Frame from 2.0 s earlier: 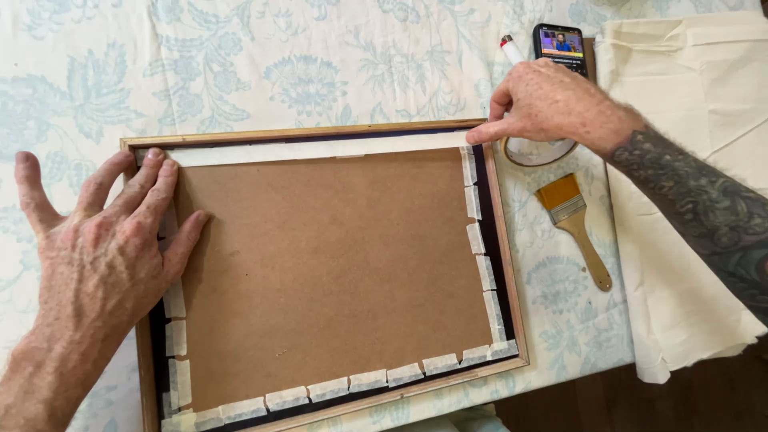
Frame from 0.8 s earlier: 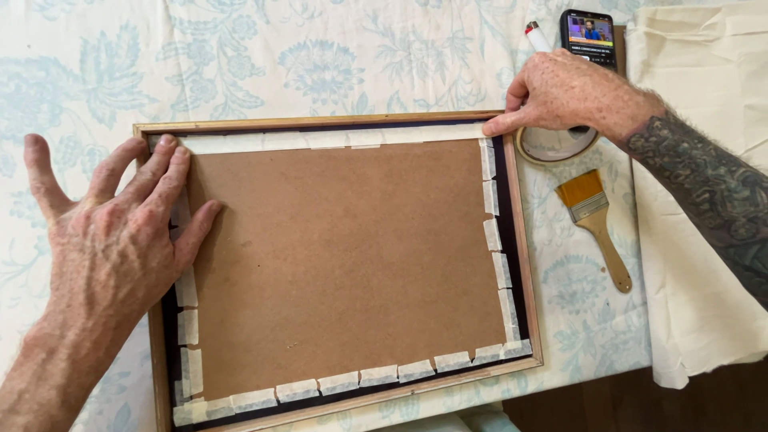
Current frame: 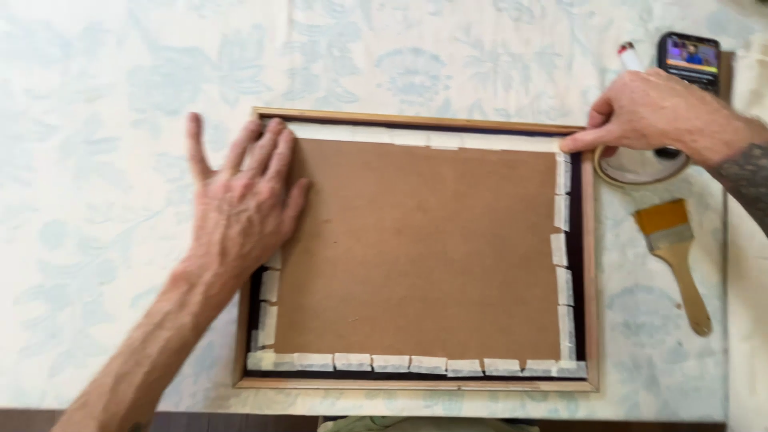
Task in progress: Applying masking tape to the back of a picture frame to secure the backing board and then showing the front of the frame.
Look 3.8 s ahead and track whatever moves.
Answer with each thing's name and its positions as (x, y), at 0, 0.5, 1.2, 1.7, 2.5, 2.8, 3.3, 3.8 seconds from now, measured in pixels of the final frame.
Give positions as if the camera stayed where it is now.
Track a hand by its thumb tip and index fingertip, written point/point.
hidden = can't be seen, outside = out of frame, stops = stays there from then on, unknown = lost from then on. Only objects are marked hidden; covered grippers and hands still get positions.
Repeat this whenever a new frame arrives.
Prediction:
roll of masking tape: (641, 154) (636, 153) (625, 156) (625, 156) (633, 156) (631, 160) (670, 167) (724, 176)
left hand: (312, 181)/(290, 125) (373, 187)/(303, 122) (539, 203)/(492, 131) (575, 200)/(556, 138) (573, 205)/(568, 134) (573, 202)/(566, 131) (572, 203)/(564, 133) (578, 206)/(567, 134)
right hand: (560, 148)/(604, 157) (557, 149)/(598, 151) (554, 149)/(585, 137) (555, 145)/(586, 138) (568, 144)/(583, 140) (569, 143)/(577, 138) (588, 140)/(603, 136) (724, 146)/(714, 125)

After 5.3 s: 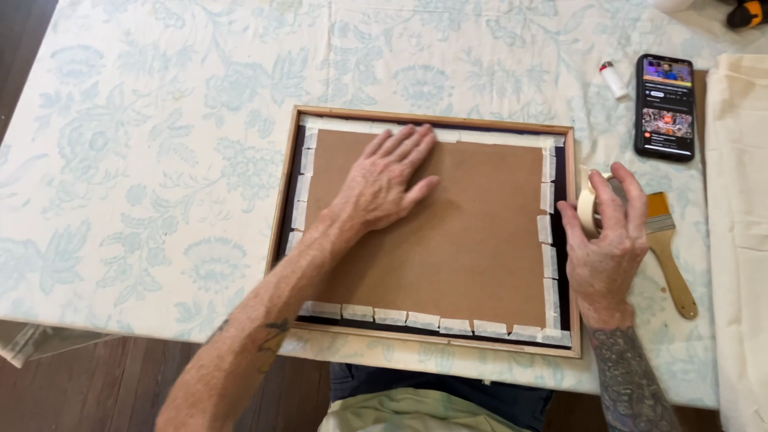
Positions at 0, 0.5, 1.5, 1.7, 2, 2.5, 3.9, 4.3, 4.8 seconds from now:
wooden picture frame with brown backing board: (427, 228) (427, 228) (419, 236) (398, 240) (401, 248) (440, 249) stops
roll of masking tape: (604, 204) (602, 204) (653, 207) (662, 200) (592, 182) (454, 152) (579, 143) (545, 118) (542, 119)
left hand: (438, 180)/(434, 131) (359, 165)/(313, 111) (400, 129)/(382, 123) (337, 144)/(320, 148) (298, 219)/(291, 209) (373, 154)/(390, 129) (364, 110)/(368, 116) (349, 113)/(351, 113) (350, 118)/(350, 107)
right hand: (564, 200)/(593, 173) (572, 199)/(593, 176) (676, 186)/(697, 157) (686, 163)/(682, 144) (589, 153)/(576, 136) (426, 150)/(407, 145) (528, 121)/(534, 136) (487, 119)/(506, 125) (480, 119)/(501, 120)

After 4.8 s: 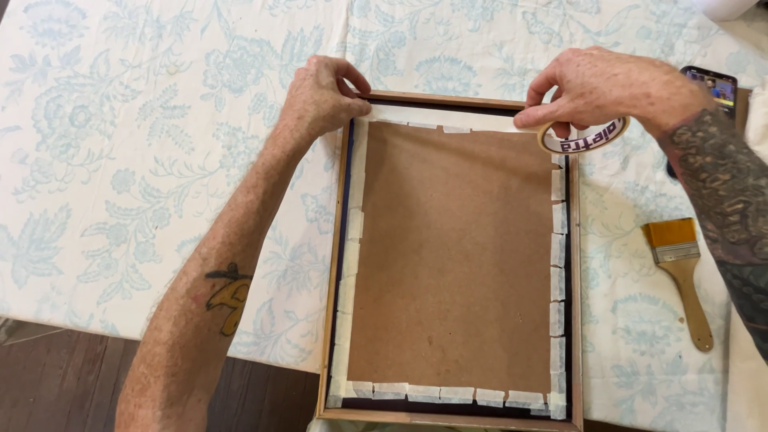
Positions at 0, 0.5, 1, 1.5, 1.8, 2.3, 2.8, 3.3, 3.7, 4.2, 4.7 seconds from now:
roll of masking tape: (583, 131) (572, 127) (568, 126) (567, 128) (573, 131) (631, 124) (668, 130) (646, 134) (640, 134) stops
left hand: (368, 110)/(369, 97) (360, 109)/(366, 94) (351, 108)/(364, 97) (371, 132)/(370, 101) (408, 171)/(377, 106) (398, 160)/(378, 107) stops
right hand: (515, 125)/(535, 126) (513, 120)/(529, 121) (512, 118)/(528, 117) (509, 118)/(526, 122) (520, 118)/(529, 121) (603, 112)/(587, 103) (589, 109)/(619, 132) (566, 128)/(612, 133) (564, 132)/(602, 133) stops

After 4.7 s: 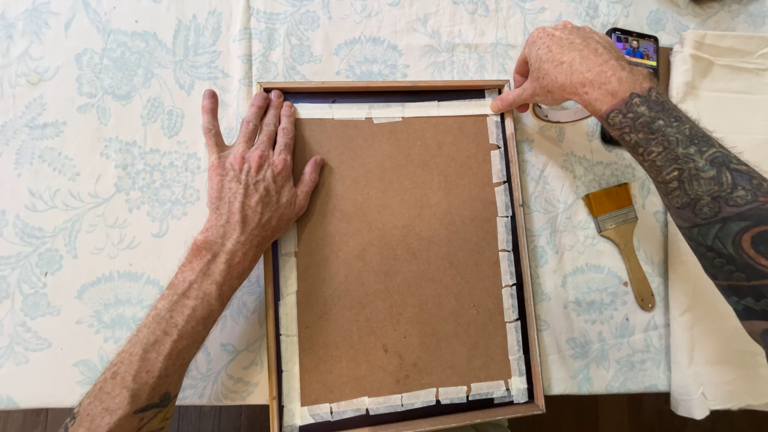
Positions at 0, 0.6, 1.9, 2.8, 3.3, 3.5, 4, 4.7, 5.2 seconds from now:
roll of masking tape: (565, 103) (564, 103) (555, 100) (552, 102) hidden hidden hidden (636, 193) (669, 293)
left hand: (323, 156)/(289, 100) (323, 156)/(287, 99) (498, 159)/(453, 102) (506, 160)/(475, 96) (506, 160)/(484, 92) (506, 161)/(485, 95) (505, 157)/(482, 97) (495, 161)/(498, 95) (385, 172)/(336, 105)
right hand: (493, 107)/(529, 104) (491, 108)/(526, 102) (485, 103)/(518, 102) (507, 98)/(516, 96) (498, 99)/(499, 98) (497, 98)/(500, 100) (489, 104)/(499, 103) (666, 182)/(696, 132) (701, 264)/(713, 226)

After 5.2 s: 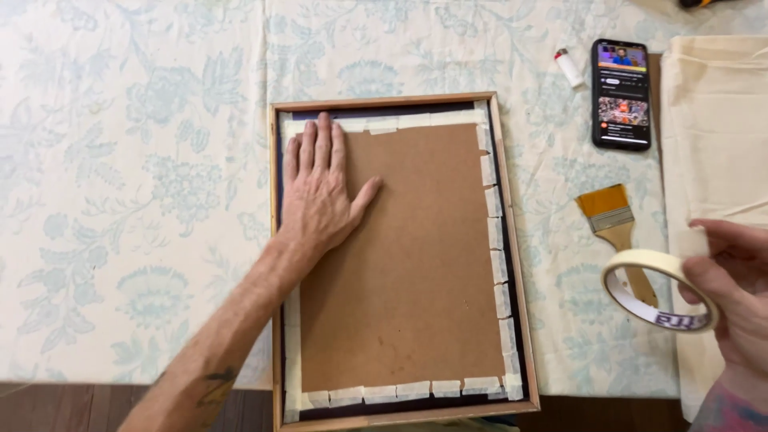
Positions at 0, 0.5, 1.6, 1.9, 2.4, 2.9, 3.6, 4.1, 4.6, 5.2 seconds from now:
wooden picture frame with brown backing board: (395, 254) (395, 254) (395, 254) (395, 254) (395, 254) (395, 254) (395, 254) (395, 254) (408, 252) (311, 243)
roll of masking tape: (659, 290) (611, 278) (598, 302) stops
left hand: (380, 179)/(336, 122) (483, 166)/(474, 118) (471, 170)/(471, 123) (469, 168)/(472, 119) (452, 168)/(445, 121) (365, 160)/(324, 122) (326, 155)/(298, 90) (337, 156)/(301, 83) (326, 92)/(324, 81) (136, 230)/(130, 214)
right hand: (688, 260)/(698, 223) (608, 252)/(622, 212) (542, 216)/(527, 190) (487, 159)/(475, 99) (485, 157)/(471, 115) (484, 158)/(475, 117) (473, 158)/(474, 117) (477, 161)/(475, 116) (529, 227)/(534, 195) (383, 150)/(386, 158)

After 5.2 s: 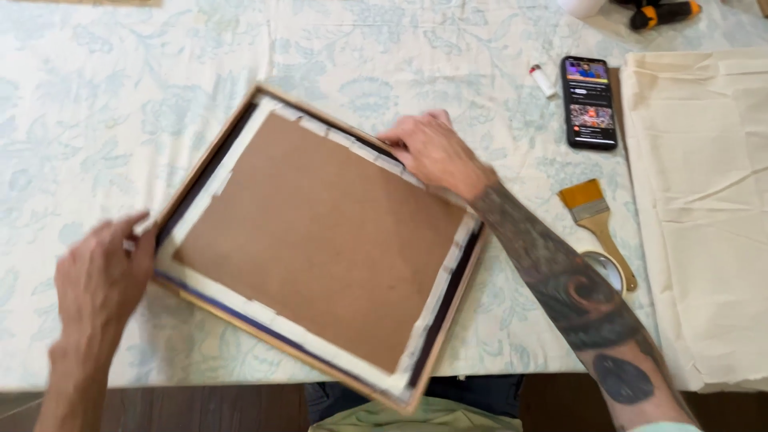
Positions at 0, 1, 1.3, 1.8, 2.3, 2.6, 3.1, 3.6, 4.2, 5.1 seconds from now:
wooden picture frame with brown backing board: (324, 238) (356, 234) stops
roll of masking tape: (596, 274) (596, 274) (596, 274) (594, 275) (512, 236) (366, 152) (363, 135) stops
left hand: (157, 231)/(150, 217) (237, 174)/(238, 153) (255, 161)/(247, 126) (547, 280)/(541, 264) (458, 221)/(469, 214) (276, 149)/(280, 141) (236, 147)/(238, 149) (242, 150)/(226, 133) stops
right hand: (388, 151)/(390, 159) (270, 146)/(225, 131) (485, 158)/(466, 134) (572, 311)/(577, 263) (523, 223)/(477, 189) (331, 133)/(294, 116) (316, 141)/(338, 153) (309, 146)/(334, 149) (314, 147)/(335, 147) (316, 147)/(334, 147)

